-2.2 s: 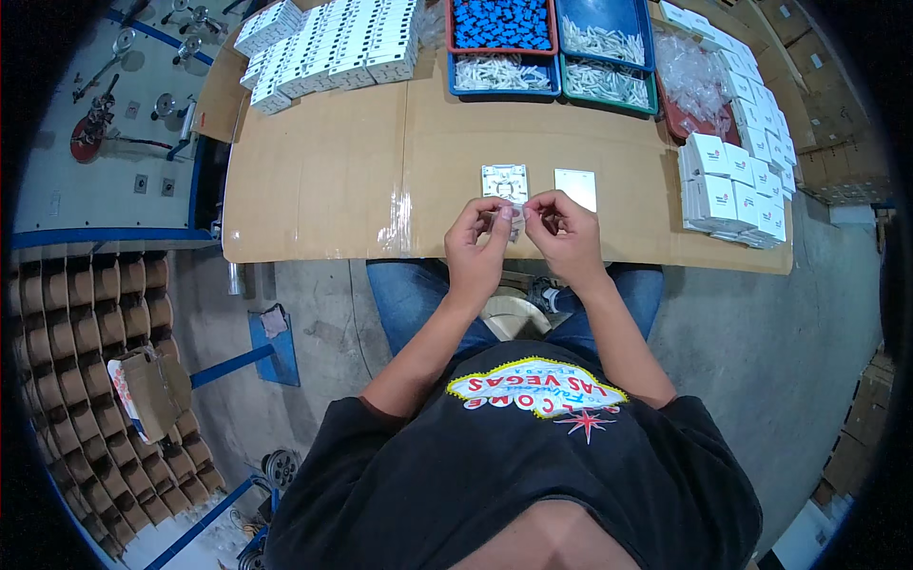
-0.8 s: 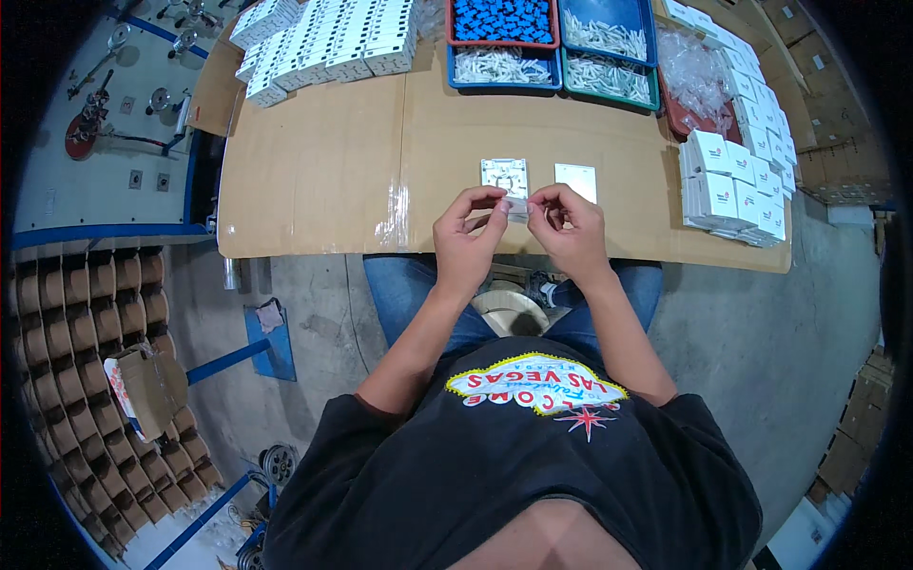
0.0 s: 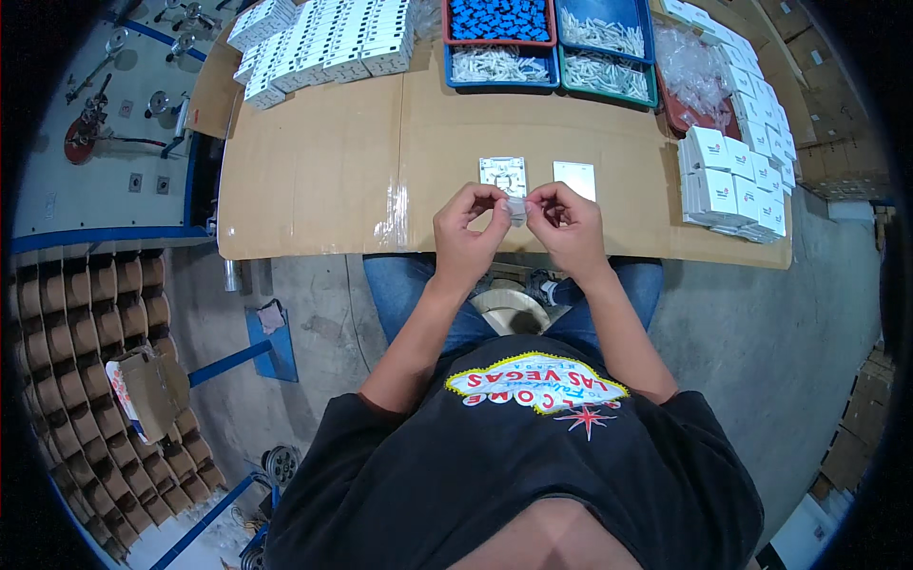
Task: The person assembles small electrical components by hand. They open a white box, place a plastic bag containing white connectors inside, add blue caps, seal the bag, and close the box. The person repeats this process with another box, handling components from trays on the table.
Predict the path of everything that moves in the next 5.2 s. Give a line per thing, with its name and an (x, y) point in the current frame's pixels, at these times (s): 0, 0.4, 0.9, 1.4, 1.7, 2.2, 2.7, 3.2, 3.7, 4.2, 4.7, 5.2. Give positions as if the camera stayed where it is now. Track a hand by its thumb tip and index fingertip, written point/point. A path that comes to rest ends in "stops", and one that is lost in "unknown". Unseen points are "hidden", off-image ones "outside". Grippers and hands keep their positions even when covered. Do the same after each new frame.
small clear plastic bag of white parts: (516, 209) (517, 212) (517, 216) (512, 216) (515, 238) (505, 185) (505, 183) (500, 184) (505, 186) (506, 188) stops
left hand: (504, 204)/(502, 197) (508, 208)/(504, 200) (513, 211)/(510, 205) (519, 217)/(513, 196) (501, 243)/(510, 238) (495, 194)/(494, 184) (494, 182)/(494, 175) (499, 188)/(496, 179) (503, 196)/(497, 186) (506, 203)/(492, 173) (509, 214)/(479, 162) (511, 213)/(482, 170)
right hand: (525, 209)/(528, 203) (526, 209)/(528, 206) (524, 212)/(525, 207) (528, 214)/(528, 210) (528, 237)/(523, 230) (516, 188)/(518, 180) (515, 182)/(516, 174) (516, 183)/(518, 179) (522, 189)/(522, 187) (521, 197)/(519, 187) (538, 175)/(530, 172) (537, 27)/(532, 21)

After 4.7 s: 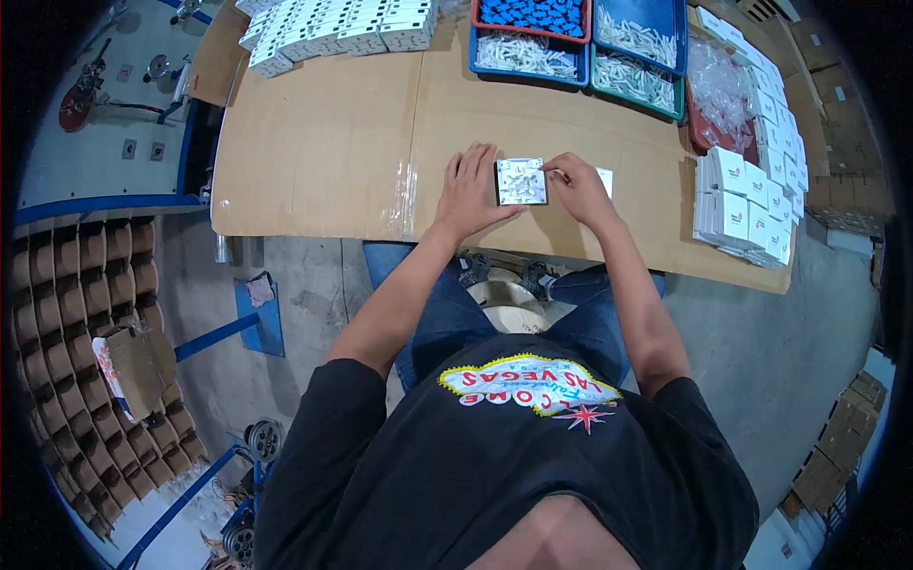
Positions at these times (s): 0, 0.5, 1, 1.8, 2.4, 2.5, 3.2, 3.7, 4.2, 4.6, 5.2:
small blue cap: hidden hidden hidden (568, 12) (510, 169) stops
right hand: (556, 175)/(547, 170) (572, 22)/(568, 15) outside (581, 20)/(566, 10) (517, 178)/(515, 163) (516, 179)/(514, 165) (517, 178)/(513, 164) (518, 176)/(515, 161) (517, 178)/(514, 165) (522, 189)/(514, 170) (594, 196)/(615, 189)

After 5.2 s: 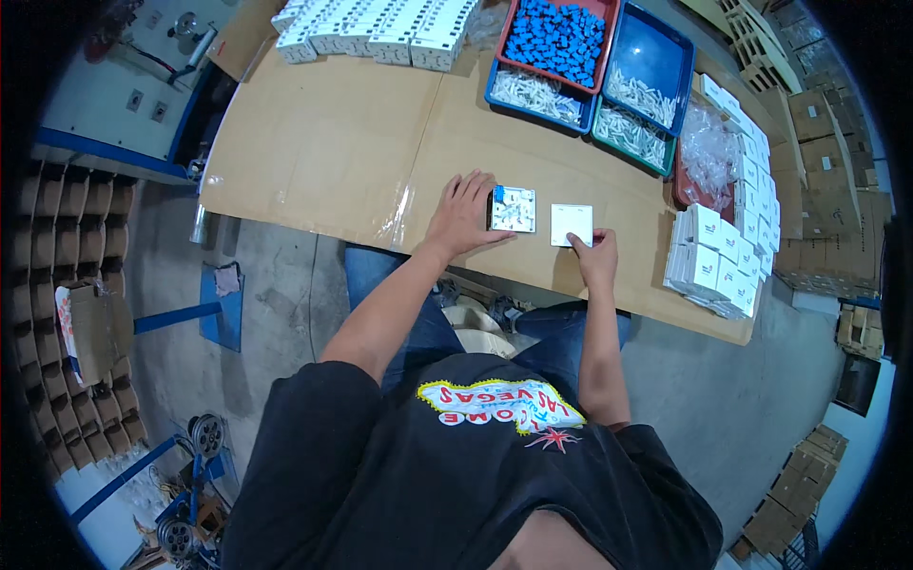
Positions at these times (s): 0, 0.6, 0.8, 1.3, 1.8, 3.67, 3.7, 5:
small clear plastic bag of white parts: (512, 212) (514, 260) (509, 263) (516, 269) (511, 267) hidden hidden (515, 252)
white square box base: (512, 209) (516, 257) (512, 261) (519, 269) (515, 267) stops
white square box lid: (572, 225) (608, 272) (590, 264) (595, 268) (554, 275) (539, 270) (539, 269) (544, 239)
small blue cap: (499, 192) (532, 242) (534, 247) (540, 254) hidden hidden hidden (539, 284)
left hand: (510, 234)/(492, 183) (490, 243)/(527, 221) (488, 240)/(533, 224) (511, 261)/(538, 240) (496, 230)/(539, 241) (508, 239)/(534, 241) (508, 238)/(532, 237) (483, 222)/(542, 244)
right hand: (573, 236)/(594, 232) (621, 257)/(615, 244) (625, 251)/(592, 226) (627, 242)/(590, 220) (532, 291)/(550, 234) (517, 296)/(527, 242) (519, 294)/(530, 239) (551, 231)/(530, 216)

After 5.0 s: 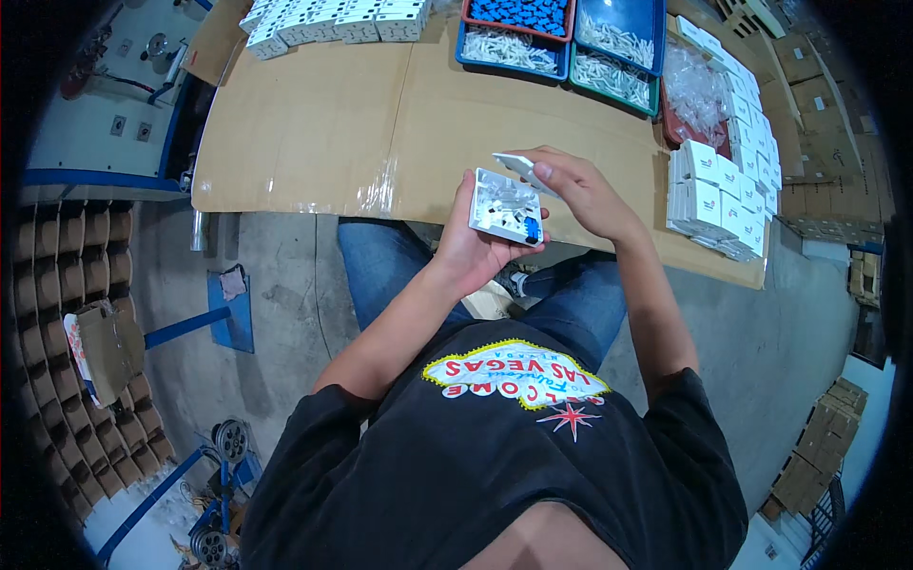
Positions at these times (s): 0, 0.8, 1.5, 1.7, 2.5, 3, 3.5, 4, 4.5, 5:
white square box base: (506, 208) (501, 211) (503, 224) (507, 223) (498, 219) (518, 205) (512, 199) (535, 215) (532, 210) (515, 195)
white square box lid: (524, 171) (496, 181) (495, 201) (509, 198) (506, 217) (529, 195) (515, 189) (539, 205) (535, 202) (515, 200)
left hand: (464, 170)/(530, 187) (470, 174)/(523, 185) (485, 186)/(528, 202) (486, 190)/(526, 201) (484, 182)/(525, 191) (508, 194)/(520, 188) (517, 212)/(513, 189) (530, 236)/(531, 196) (519, 217)/(526, 198) (507, 198)/(511, 181)
right hand: (534, 168)/(511, 158) (517, 192)/(497, 174) (518, 199)/(501, 193) (520, 195)/(505, 205) (509, 243)/(502, 192) (515, 203)/(536, 164) (536, 202)/(539, 181) (544, 233)/(548, 202) (537, 227)/(544, 207) (526, 211)/(549, 184)

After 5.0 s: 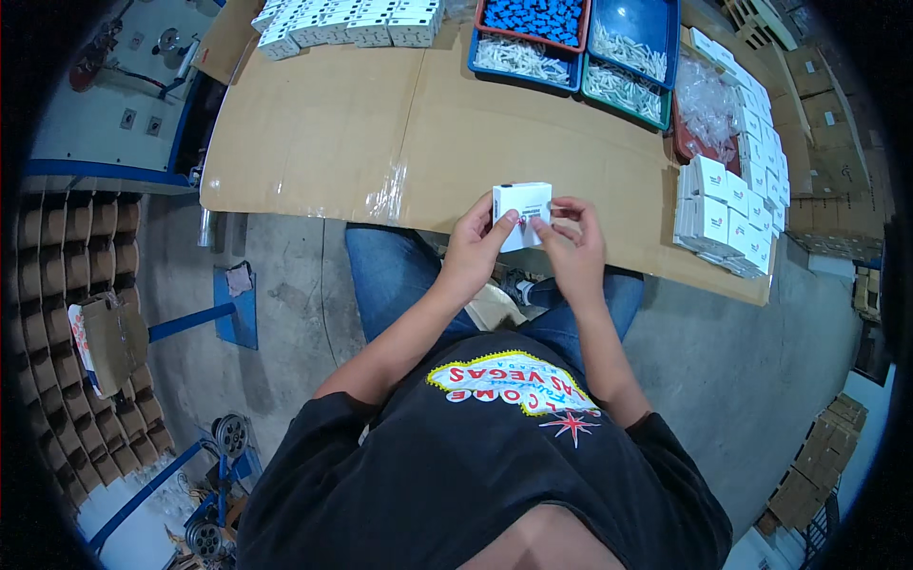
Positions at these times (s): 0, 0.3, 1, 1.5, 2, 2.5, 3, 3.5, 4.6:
white square box base: (522, 212) (543, 208) (410, 15) outside outside outside outside hidden hidden
white square box lid: (522, 217) (544, 212) (419, 21) outside outside outside outside hidden hidden
left hand: (515, 212)/(520, 195) (499, 203)/(518, 195) (395, 137)/(374, 124) (399, 140)/(375, 124) (405, 140)/(378, 125) (404, 140)/(377, 125) (396, 145)/(372, 129) (384, 137)/(366, 122) (475, 250)/(477, 222)
right hand: (533, 225)/(557, 198) (543, 215)/(544, 199) (447, 29)/(454, 15) outside outside outside (357, 1)/outside (508, 246)/(513, 253) (737, 244)/(748, 260)

